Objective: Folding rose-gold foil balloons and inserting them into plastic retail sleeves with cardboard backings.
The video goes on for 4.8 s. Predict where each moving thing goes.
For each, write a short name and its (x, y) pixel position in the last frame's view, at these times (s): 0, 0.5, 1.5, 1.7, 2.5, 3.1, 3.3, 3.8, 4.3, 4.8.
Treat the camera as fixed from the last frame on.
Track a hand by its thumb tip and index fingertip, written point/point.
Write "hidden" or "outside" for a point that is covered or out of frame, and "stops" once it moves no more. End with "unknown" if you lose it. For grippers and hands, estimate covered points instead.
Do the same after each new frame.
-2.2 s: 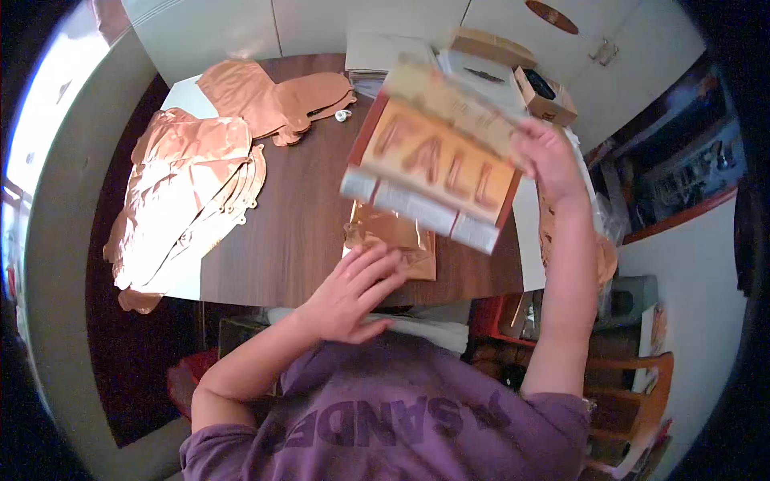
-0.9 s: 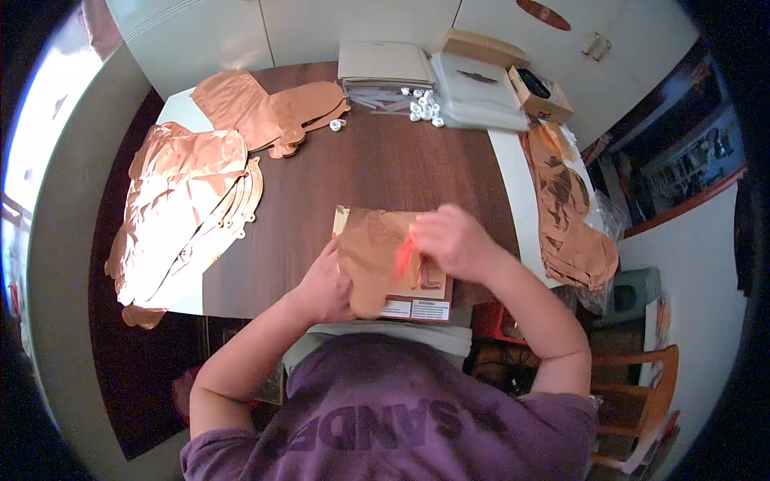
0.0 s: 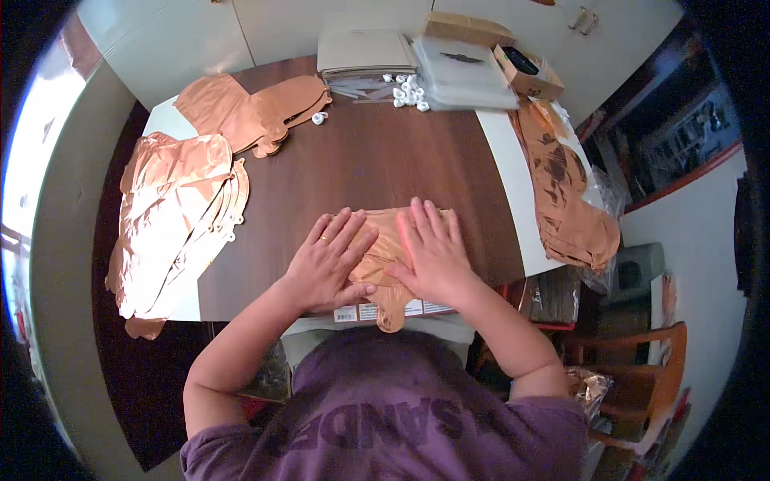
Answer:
printed FALL cardboard backing card: (367, 307) (422, 287) (419, 293) (416, 293) (414, 294) (416, 293) (416, 292) (410, 288) (408, 287) (406, 294)
folded rose-gold foil balloon bundle: (385, 255) (408, 275) (411, 245) (406, 243) (405, 244) (408, 240) (406, 239) (402, 237) (405, 237) (407, 246)
left hand: (374, 288)/(371, 227) (386, 326)/(381, 262) (382, 307)/(391, 269) (382, 302)/(388, 261) (381, 300)/(386, 264) (373, 300)/(369, 257) (379, 301)/(377, 256) (367, 286)/(343, 243) (364, 264)/(339, 221) (358, 259)/(343, 206)
right hand: (389, 265)/(409, 209) (427, 313)/(420, 288) (479, 259)/(477, 259) (459, 245)/(462, 246) (453, 254)/(458, 258) (460, 246)/(461, 254) (459, 246)/(458, 253) (456, 244)/(455, 249) (462, 245)/(466, 242) (468, 296)/(460, 298)

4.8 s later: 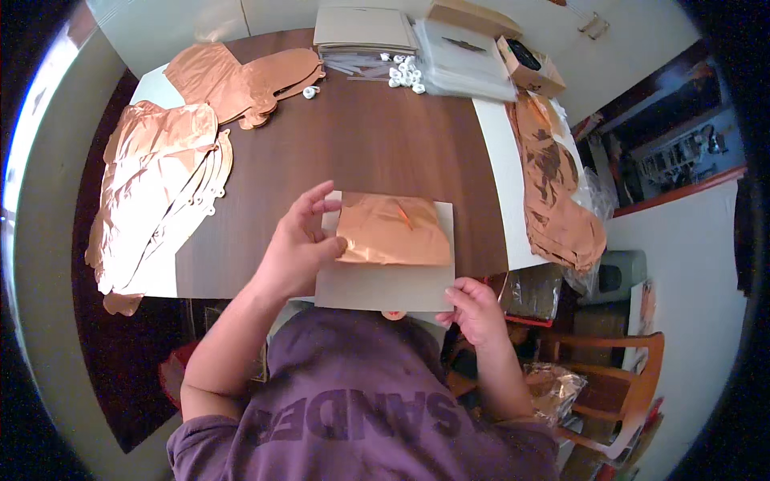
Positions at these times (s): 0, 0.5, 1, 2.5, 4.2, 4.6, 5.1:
printed FALL cardboard backing card: (387, 279) (398, 273) (391, 289) (381, 286) (333, 234) stops
folded rose-gold foil balloon bundle: (392, 231) (398, 166) (388, 204) (397, 201) (386, 234) (379, 224) (386, 222)
left hand: (341, 240)/(330, 185) (349, 236)/(335, 170) (342, 260)/(334, 206) (347, 283)/(344, 253) (363, 303)/(363, 269) (363, 312)/(365, 287) (366, 303)/(364, 289)
right hand: (449, 286)/(441, 287) (466, 264)/(458, 261) (443, 274)/(452, 267) (443, 256)/(440, 265) (439, 286)/(453, 259) (428, 290)/(424, 259) (430, 288)/(427, 267)

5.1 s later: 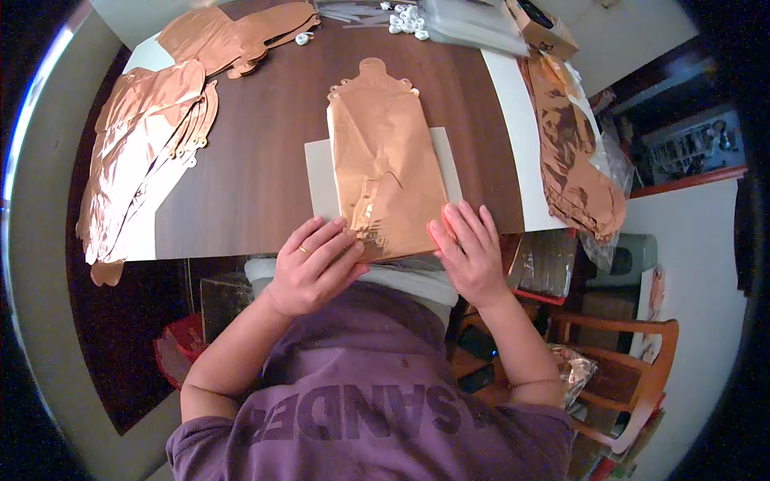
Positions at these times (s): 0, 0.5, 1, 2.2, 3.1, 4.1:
printed FALL cardboard backing card: (322, 190) (324, 185) (323, 186) (305, 156) (310, 186) (318, 194)
folded rose-gold foil balloon bundle: (385, 171) (387, 173) (389, 172) (369, 144) (373, 146) (382, 179)
left hand: (361, 264)/(358, 246) (360, 269)/(360, 248) (355, 264)/(360, 248) (321, 239)/(339, 217) (352, 110)/(355, 68) (343, 274)/(369, 242)
right hand: (436, 250)/(432, 223) (433, 254)/(431, 228) (440, 244)/(429, 225) (430, 224)/(427, 195) (355, 275)/(337, 218) (450, 215)/(449, 227)

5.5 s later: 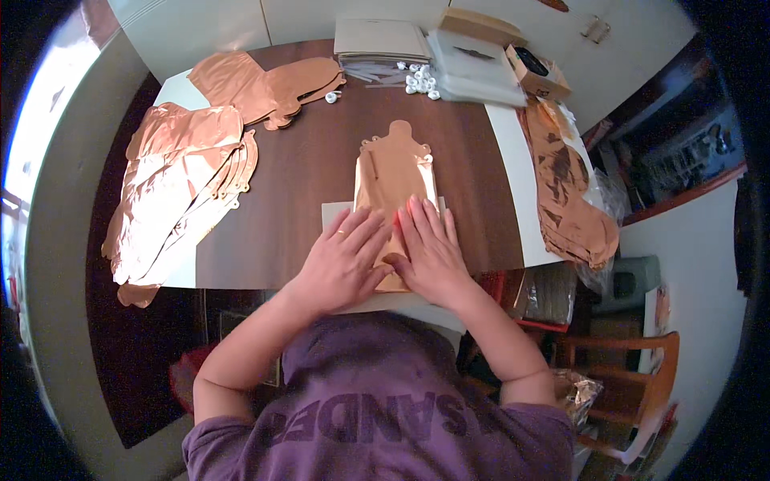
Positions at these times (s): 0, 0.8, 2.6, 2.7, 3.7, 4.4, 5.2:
printed FALL cardboard backing card: (385, 298) (395, 308) (344, 357) (345, 353) (400, 323) (392, 311) (394, 320)
folded rose-gold foil balloon bundle: (395, 204) (402, 229) (405, 349) (406, 344) (402, 276) (397, 260) (395, 265)
left hand: (385, 269)/(386, 223) (383, 290)/(390, 237) (356, 312)/(349, 297) (355, 302)/(348, 283) (396, 236)/(391, 227) (403, 221)/(386, 199) (401, 210)/(391, 218)
right hand: (392, 254)/(407, 206) (455, 296)/(464, 300) (459, 325)/(462, 318) (456, 320)/(460, 313) (442, 310)/(435, 313) (440, 286)/(433, 283) (446, 292)/(440, 288)

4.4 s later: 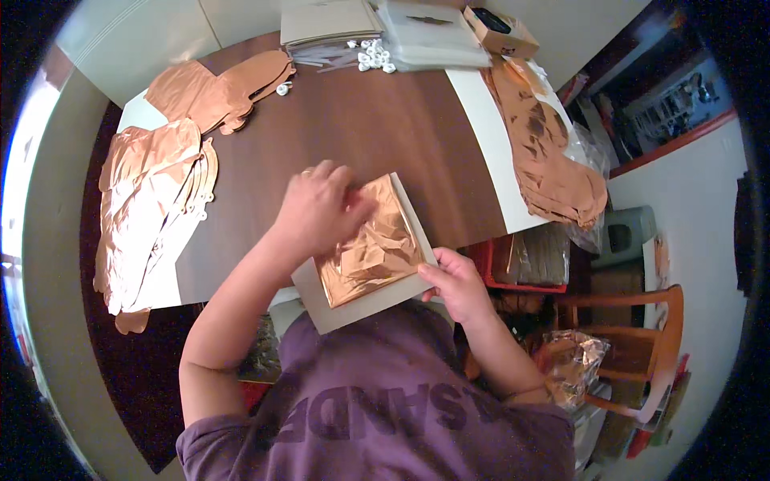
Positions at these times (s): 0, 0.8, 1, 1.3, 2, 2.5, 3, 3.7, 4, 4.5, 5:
printed FALL cardboard backing card: (367, 301) (371, 309) (372, 318) (367, 313) (349, 271) (338, 274) stops
folded rose-gold foil balloon bundle: (371, 244) (369, 250) (371, 251) (377, 241) (362, 211) (344, 226) (330, 221) (331, 211) stops
left hand: (369, 204)/(349, 183) (366, 192)/(358, 201) (362, 202)/(356, 204) (363, 196)/(349, 198) (373, 239)/(340, 173) (370, 246)/(340, 175) (327, 259)/(296, 191) (317, 266)/(333, 232) (324, 265)/(343, 230) (348, 292)/(362, 249) (340, 252)/(333, 212)
right hand: (419, 264)/(413, 262) (427, 270)/(421, 267) (434, 274)/(426, 269) (439, 259)/(431, 258) (412, 228)/(408, 231) (340, 209)/(344, 163) (340, 213)/(347, 160) stops

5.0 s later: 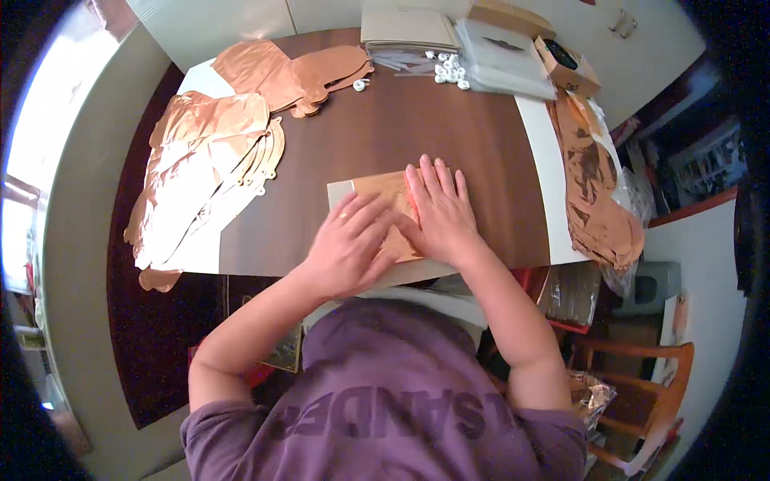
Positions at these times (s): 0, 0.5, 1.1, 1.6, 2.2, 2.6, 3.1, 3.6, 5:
printed FALL cardboard backing card: (403, 272) (403, 272) (403, 272) (498, 267) (410, 220) stops
folded rose-gold foil balloon bundle: (392, 213) (391, 218) (399, 217) (407, 224) (413, 217) (412, 212) (412, 222) stops
small white ribbon roll: hidden hidden (461, 83) (461, 83) (461, 83) (461, 83) (461, 84) (492, 196) hidden
left hand: (393, 253)/(393, 214) (380, 267)/(377, 209) (363, 260)/(377, 231) (360, 254)/(379, 232) (372, 253)/(388, 230) (377, 255)/(393, 227) (375, 258)/(392, 233) (369, 255)/(390, 226) (385, 254)/(396, 232)
right hand: (397, 215)/(414, 166) (400, 214)/(415, 167) (478, 240)/(483, 240) (556, 290)/(551, 287) (470, 248)/(472, 252) (429, 182)/(427, 160) (462, 95)/(467, 91) (497, 212)/(504, 209) (474, 222)/(474, 186)

